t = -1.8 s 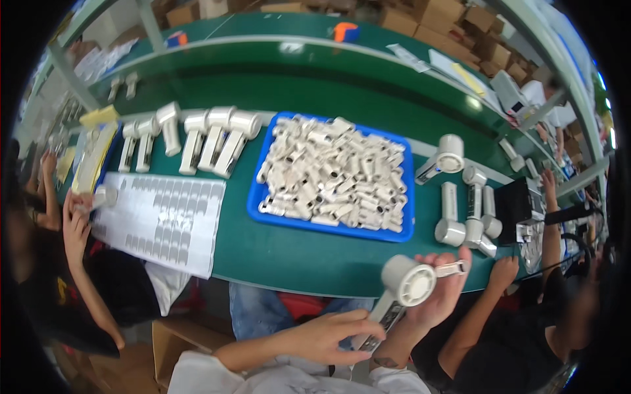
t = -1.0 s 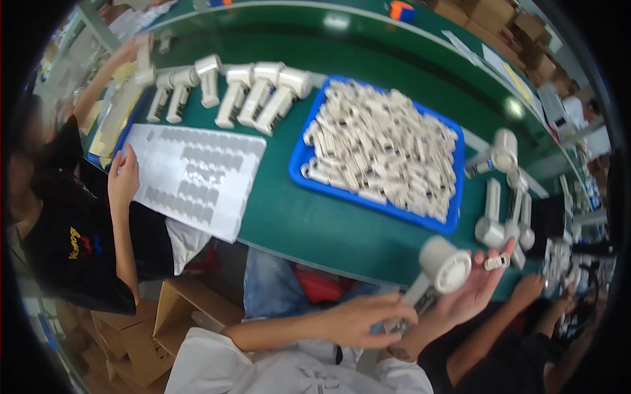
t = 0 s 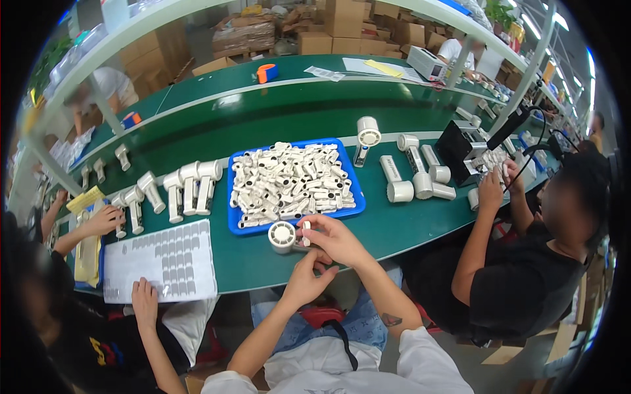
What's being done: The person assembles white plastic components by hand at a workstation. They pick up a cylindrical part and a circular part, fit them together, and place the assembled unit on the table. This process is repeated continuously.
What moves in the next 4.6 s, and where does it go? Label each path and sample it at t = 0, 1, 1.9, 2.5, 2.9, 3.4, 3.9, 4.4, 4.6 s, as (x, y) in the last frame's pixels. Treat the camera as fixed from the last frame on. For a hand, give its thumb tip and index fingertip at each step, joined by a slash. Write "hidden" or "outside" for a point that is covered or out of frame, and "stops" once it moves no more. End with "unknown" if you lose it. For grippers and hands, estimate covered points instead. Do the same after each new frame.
white handheld fan: (294, 239) (297, 242) (323, 262) (309, 226) (147, 176) (108, 218) (120, 214) stops
white handheld fan: (395, 181) (395, 181) (395, 181) (395, 181) (395, 181) (395, 181) (339, 235) (317, 238) (315, 240)
small white handle cover: (307, 233) (307, 238) (325, 257) (329, 241) hidden hidden hidden hidden hidden
left hand: (337, 268)/(332, 260) (301, 251)/(302, 233) (314, 269)/(314, 251) (293, 256)/(261, 226) (159, 194)/(153, 193) (110, 215)/(102, 213) (264, 190)/(263, 180) (284, 183)/(286, 177) (287, 184)/(288, 177)
right hand: (304, 232)/(297, 223) (316, 241)/(311, 231) (329, 268)/(316, 243) (324, 249)/(314, 225) (313, 257)/(301, 227) (408, 205)/(404, 177) (340, 250)/(336, 217) (302, 258)/(302, 225) (320, 245)/(319, 212)

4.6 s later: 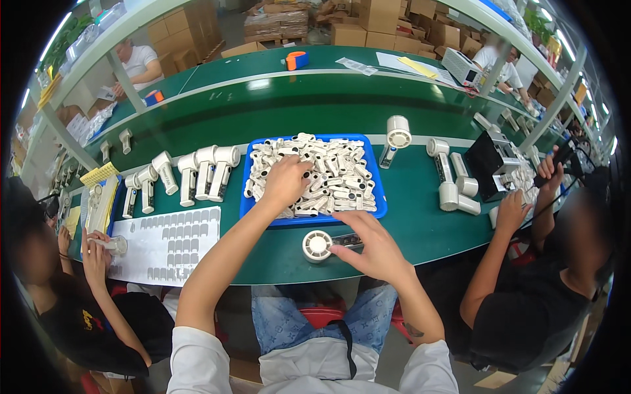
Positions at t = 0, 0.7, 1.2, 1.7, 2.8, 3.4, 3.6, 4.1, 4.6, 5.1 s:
white handheld fan: (328, 244) (353, 242) (353, 244) (334, 243) (327, 248) (328, 247) (334, 254) (342, 269) (322, 237) (171, 168)
small white handle cover: (307, 174) (352, 242) (366, 246) (357, 243) (343, 240) (337, 243) (342, 254) (349, 264) (343, 255) hidden
left hand: (307, 179)/(308, 172) (352, 250)/(361, 233) (352, 257)/(361, 239) (343, 253)/(349, 226) (325, 257)/(328, 236) (328, 256)/(332, 240) (330, 262)/(332, 247) (336, 273)/(336, 262) (310, 263)/(277, 224) (184, 183)/(172, 181)
right hand: (333, 250)/(337, 215) (388, 131)/(391, 113) (401, 138)/(401, 121) (366, 243)/(355, 234) (348, 246)/(346, 236) (345, 251)/(342, 240) (348, 259)/(345, 241) (348, 278)/(343, 251) (342, 261)/(335, 234) (355, 262)/(350, 234)

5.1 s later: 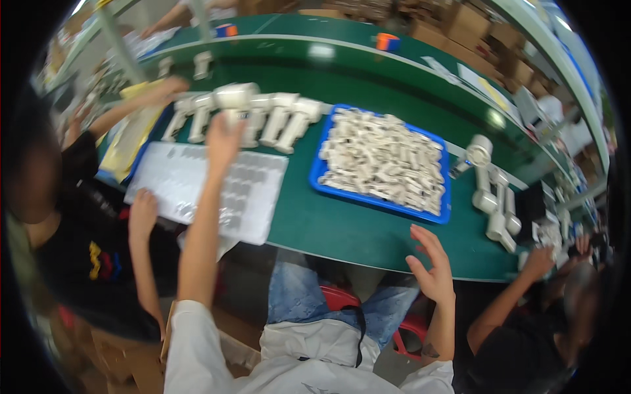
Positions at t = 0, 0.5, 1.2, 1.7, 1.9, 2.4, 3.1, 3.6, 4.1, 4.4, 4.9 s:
white handheld fan: (235, 103) (209, 105) (211, 112) stops
white handheld fan: (483, 191) (483, 191) (454, 238) (411, 250) (414, 259) (406, 248) (406, 238) (405, 242) (405, 233) (414, 255) (413, 261)
small white handle cover: hidden hidden (370, 172) (394, 178) (422, 233) (431, 234) (413, 237) (411, 240) (411, 232) (414, 255) (416, 256)
left hand: (243, 123)/(228, 117) (212, 115)/(196, 107) (370, 178)/(377, 168) (387, 185)/(388, 170) (406, 238)/(409, 224) (395, 260)/(410, 235) (400, 246)/(409, 230) (401, 249)/(409, 232) (401, 244)/(412, 228) (400, 262)/(411, 248) (407, 263)/(410, 249)
right hand: (409, 258)/(412, 229) (476, 213)/(489, 193) (441, 247)/(454, 226) (385, 241)/(398, 216) (419, 245)/(422, 223) (430, 248)/(434, 231) (421, 244)/(421, 234) (423, 248)/(421, 239) (418, 248)/(421, 232) (416, 262)/(418, 240) (408, 269)/(415, 243)

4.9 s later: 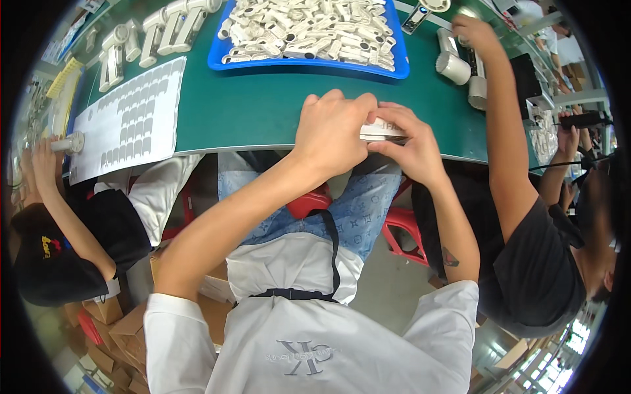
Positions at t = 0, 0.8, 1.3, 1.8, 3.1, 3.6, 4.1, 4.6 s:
white handheld fan: (373, 132) (162, 33) (96, 74) (63, 147) stops
white handheld fan: (451, 59) (451, 59) (457, 60) (437, 64) (338, 97) (329, 102) (349, 131) (348, 139)
small white handle cover: hidden hidden hidden (156, 19) (351, 98) (339, 105) (357, 130) (360, 138)
left hand: (367, 139)/(366, 118) (194, 53)/(185, 50) (107, 79)/(97, 80) (171, 11)/(173, 4) (329, 121)/(343, 84) (327, 122)/(334, 100) (330, 148)/(336, 131) (341, 151)/(341, 133)
right hand: (372, 148)/(374, 112) (297, 135)/(286, 82) (458, 103)/(466, 74) (422, 86)/(444, 47) (363, 113)/(356, 91) (355, 115)/(349, 105) (354, 153)/(350, 115) (350, 159)/(352, 126)

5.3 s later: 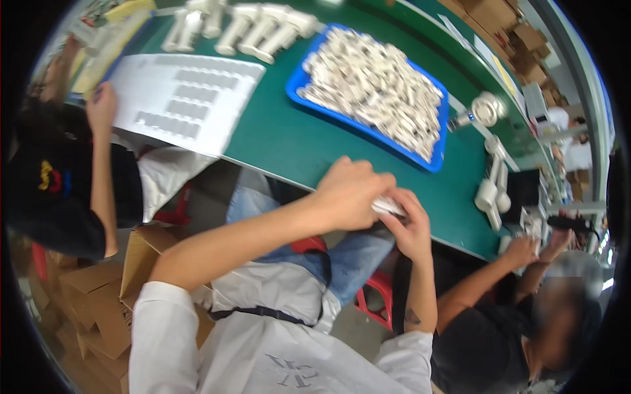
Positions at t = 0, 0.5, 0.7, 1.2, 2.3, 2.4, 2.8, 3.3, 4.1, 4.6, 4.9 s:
white handheld fan: (383, 205) (294, 53) outside (157, 30) (160, 14) stops
white handheld fan: (488, 202) (488, 202) (488, 202) (488, 202) (354, 165) (358, 168) (358, 168) (361, 170) stops
small white handle cover: hidden hidden hidden hidden hidden (342, 96) (413, 142) (407, 167) (391, 174) (366, 175) (366, 177)
left hand: (377, 212)/(387, 188) (311, 106)/(301, 94) (178, 18)/(167, 16) (155, 37)/(146, 32) (344, 100)/(351, 95) (343, 96)/(351, 92) (406, 140)/(416, 131) (350, 173)/(355, 149) (337, 183)/(358, 161) (346, 185)/(357, 163) (348, 187)/(360, 167)
right hand: (382, 216)/(388, 191) (336, 191)/(342, 150) (408, 192)/(415, 169) (477, 209)/(492, 185) (341, 172)/(366, 127) (367, 173)/(396, 131) (405, 170)/(424, 142) (405, 175)/(402, 159) (390, 184)/(396, 165) (372, 188)/(374, 169) (375, 189)/(375, 175)

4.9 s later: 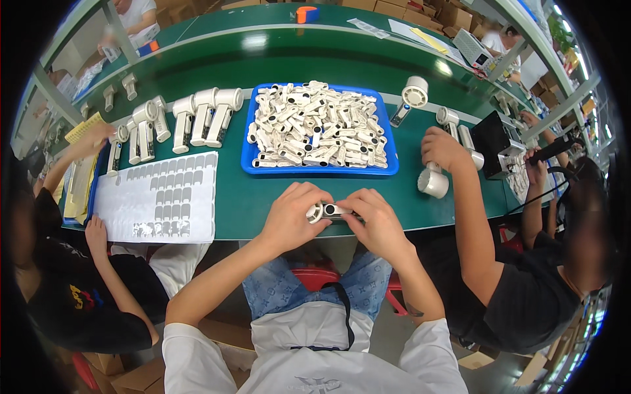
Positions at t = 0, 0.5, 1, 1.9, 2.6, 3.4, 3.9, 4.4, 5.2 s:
white handheld fan: (326, 212) (326, 216) (336, 222) (329, 213) (112, 133) (118, 144) stops
white handheld fan: (433, 177) (433, 177) (433, 177) (433, 177) (433, 177) (375, 201) (361, 209) (368, 205) (362, 207)
small white handle cover: (335, 210) (335, 213) (341, 221) (351, 224) hidden hidden hidden hidden hidden
small white handle cover: hidden hidden hidden hidden hidden (265, 138) (295, 127) (385, 193) (395, 201)
left hand: (326, 223)/(327, 203) (327, 224)/(332, 205) (327, 232)/(332, 215) (331, 230)/(307, 184) (123, 138)/(111, 142) (263, 142)/(272, 132) (298, 138)/(305, 119) (377, 203)/(382, 183) (349, 219)/(361, 198)
right hand: (347, 216)/(342, 205) (345, 219)/(344, 211) (348, 227)/(346, 205) (353, 228)/(344, 204) (423, 203)/(429, 178) (368, 214)/(375, 178) (353, 223)/(363, 181) (393, 201)/(392, 179) (398, 207)/(390, 193)

